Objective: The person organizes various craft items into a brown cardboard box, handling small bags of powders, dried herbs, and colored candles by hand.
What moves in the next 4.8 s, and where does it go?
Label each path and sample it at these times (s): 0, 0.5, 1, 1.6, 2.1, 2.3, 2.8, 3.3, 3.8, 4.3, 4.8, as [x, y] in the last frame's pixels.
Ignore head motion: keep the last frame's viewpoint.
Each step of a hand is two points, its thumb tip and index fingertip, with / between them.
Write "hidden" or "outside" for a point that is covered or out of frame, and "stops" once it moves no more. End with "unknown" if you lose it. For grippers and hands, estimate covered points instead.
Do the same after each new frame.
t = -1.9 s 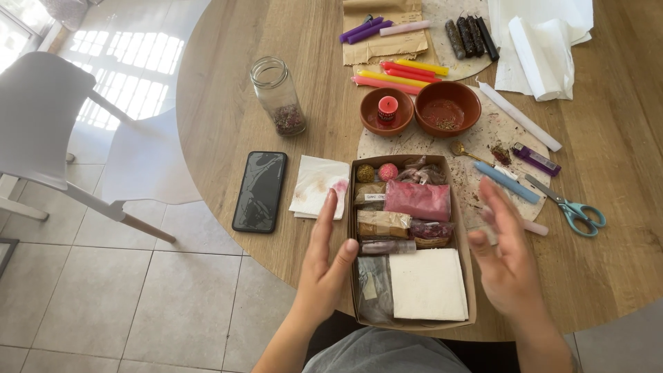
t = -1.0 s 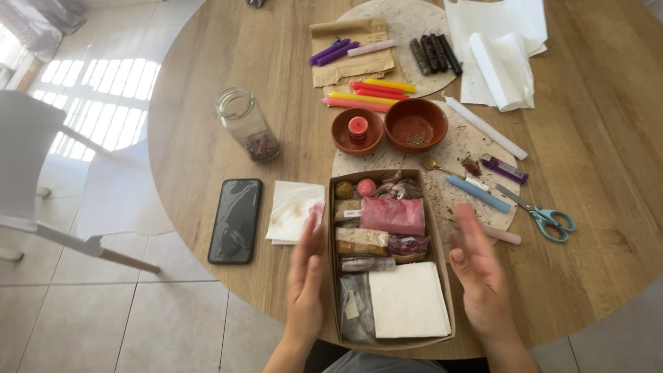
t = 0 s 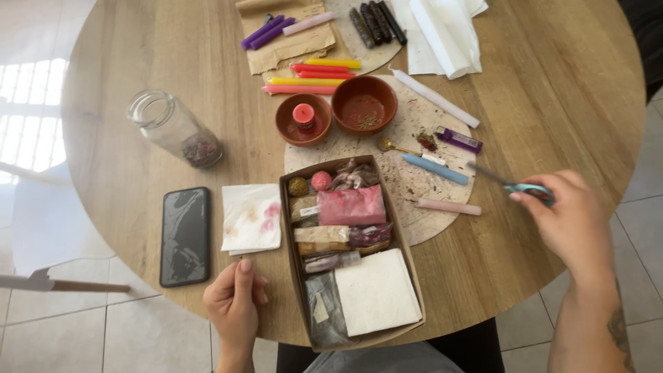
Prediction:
teal-handled scissors: [517, 188] [355, 289] [367, 283] stops
pale pink candle: [449, 207] [449, 207] [449, 207] [442, 204] [463, 158] stops
light blue candle: [435, 169] [435, 169] [435, 169] [435, 169] [432, 171] [440, 169] [392, 258] [432, 62] [349, 49] stops
white paper towel: [448, 36] [448, 36] [448, 36] [448, 36] [448, 36] [448, 36] [448, 36] [448, 36] [451, 13] outside [351, 120]
left hand: [244, 262]/[264, 289] [251, 268]/[265, 295] [261, 269]/[273, 283] [264, 271]/[275, 267] [264, 271]/[278, 267] [261, 275]/[272, 265] [402, 260]/[364, 250] [261, 144]/[259, 164] [256, 148]/[259, 161] [253, 147]/[255, 159] [351, 129]/[338, 128]
right hand: [512, 196]/[520, 185] [373, 293]/[365, 273] [414, 291]/[409, 274] [448, 216]/[457, 199] [449, 185]/[465, 168] [454, 183]/[471, 172] [417, 256]/[411, 249] [449, 76]/[464, 68] [388, 23]/[399, 25] outside [351, 153]/[369, 143]

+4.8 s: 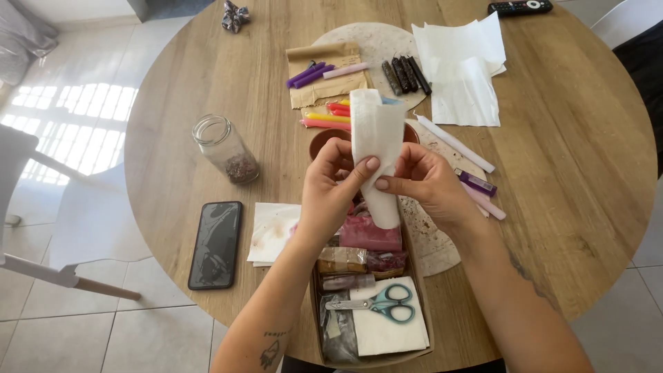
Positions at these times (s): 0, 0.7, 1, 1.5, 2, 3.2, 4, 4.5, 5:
white paper towel: [377, 153] [381, 125] [398, 109] [383, 92] [372, 114] [387, 119] [378, 258] [402, 316] [389, 301]
left hand: [378, 160]/[366, 159] [395, 126]/[387, 100] [378, 120]/[362, 93] [324, 77]/[322, 83] [338, 94]/[332, 86] [378, 107]/[359, 102] [376, 221]/[376, 213] [406, 343]/[415, 289] [398, 342]/[403, 287]
right hand: [375, 181]/[391, 173] [408, 99]/[408, 95] [449, 75]/[468, 75] [430, 99]/[440, 62] [419, 111]/[426, 98] [423, 96]/[422, 66] [467, 111]/[461, 118] unknown

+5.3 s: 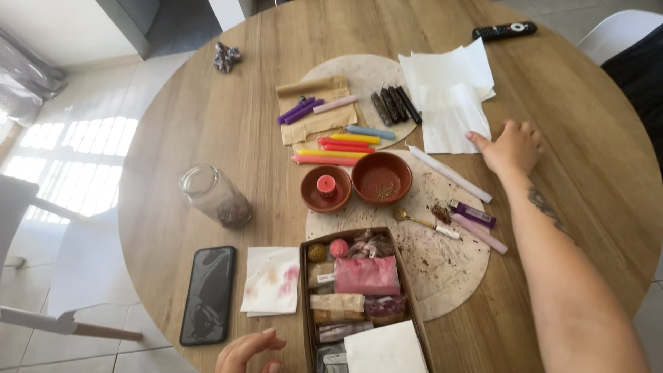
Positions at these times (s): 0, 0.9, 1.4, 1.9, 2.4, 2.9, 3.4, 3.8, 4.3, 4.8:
white paper towel: [385, 350] [385, 350] [385, 350] [385, 350] [385, 350] [385, 350] [385, 350] [385, 350] [385, 350] [320, 302]
white paper towel: [454, 120] [353, 155] [365, 177] [375, 177] [409, 174] [389, 220] [367, 209] [348, 228] [364, 366] [328, 345]
left hand: [273, 355]/[272, 329] [366, 207]/[345, 201] [285, 155]/[292, 148] [319, 167]/[306, 170] [373, 205]/[367, 202] [365, 202]/[361, 206] [347, 172]/[338, 163] [301, 205]/[285, 193] [328, 351]/[334, 346] [281, 349]/[288, 335]
right hand: [468, 133]/[501, 126] [446, 209]/[401, 149] [428, 142]/[428, 121] [413, 170]/[439, 156] [424, 136]/[464, 111] [360, 170]/[362, 145] [366, 199]/[376, 199] [363, 216]/[360, 217] [407, 339]/[395, 322] [400, 351]/[390, 323]

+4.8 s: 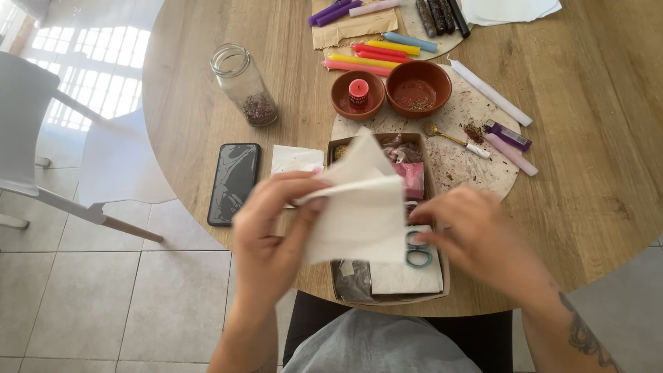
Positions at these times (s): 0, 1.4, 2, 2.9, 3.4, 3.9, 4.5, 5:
teal-handled scissors: [416, 249] [458, 213] [383, 253] [403, 252] stops
white paper towel: [363, 166] [417, 287] [401, 286] hidden hidden [411, 291] stops
white paper towel: [357, 221] [408, 257] [389, 264] [401, 260] stops
white paper towel: [510, 10] [510, 10] [510, 10] [510, 10] outside [525, 22] stops
left hand: [322, 202]/[328, 193] [403, 268]/[398, 246] [384, 301]/[372, 287] unknown
right hand: [419, 244]/[412, 221] [460, 216]/[453, 207] [392, 254]/[386, 237] [476, 45]/[482, 29] [512, 14]/[516, 1] unknown

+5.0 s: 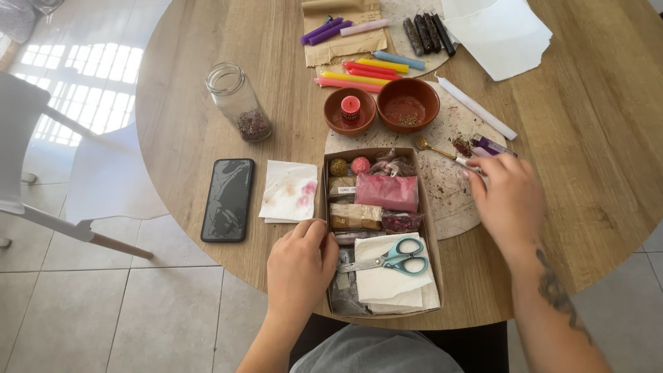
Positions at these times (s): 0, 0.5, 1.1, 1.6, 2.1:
gold spoon with white handle: [449, 155] [449, 145] [358, 258] [352, 266] [352, 266]
left hand: [328, 235]/[323, 240] [326, 231]/[320, 220] [318, 226]/[319, 220] [337, 237]/[323, 236] [329, 233]/[321, 247]
right hand: [465, 177]/[470, 167] [471, 156]/[480, 157] [346, 232]/[345, 236] [422, 219]/[440, 223] [429, 222]/[441, 234]

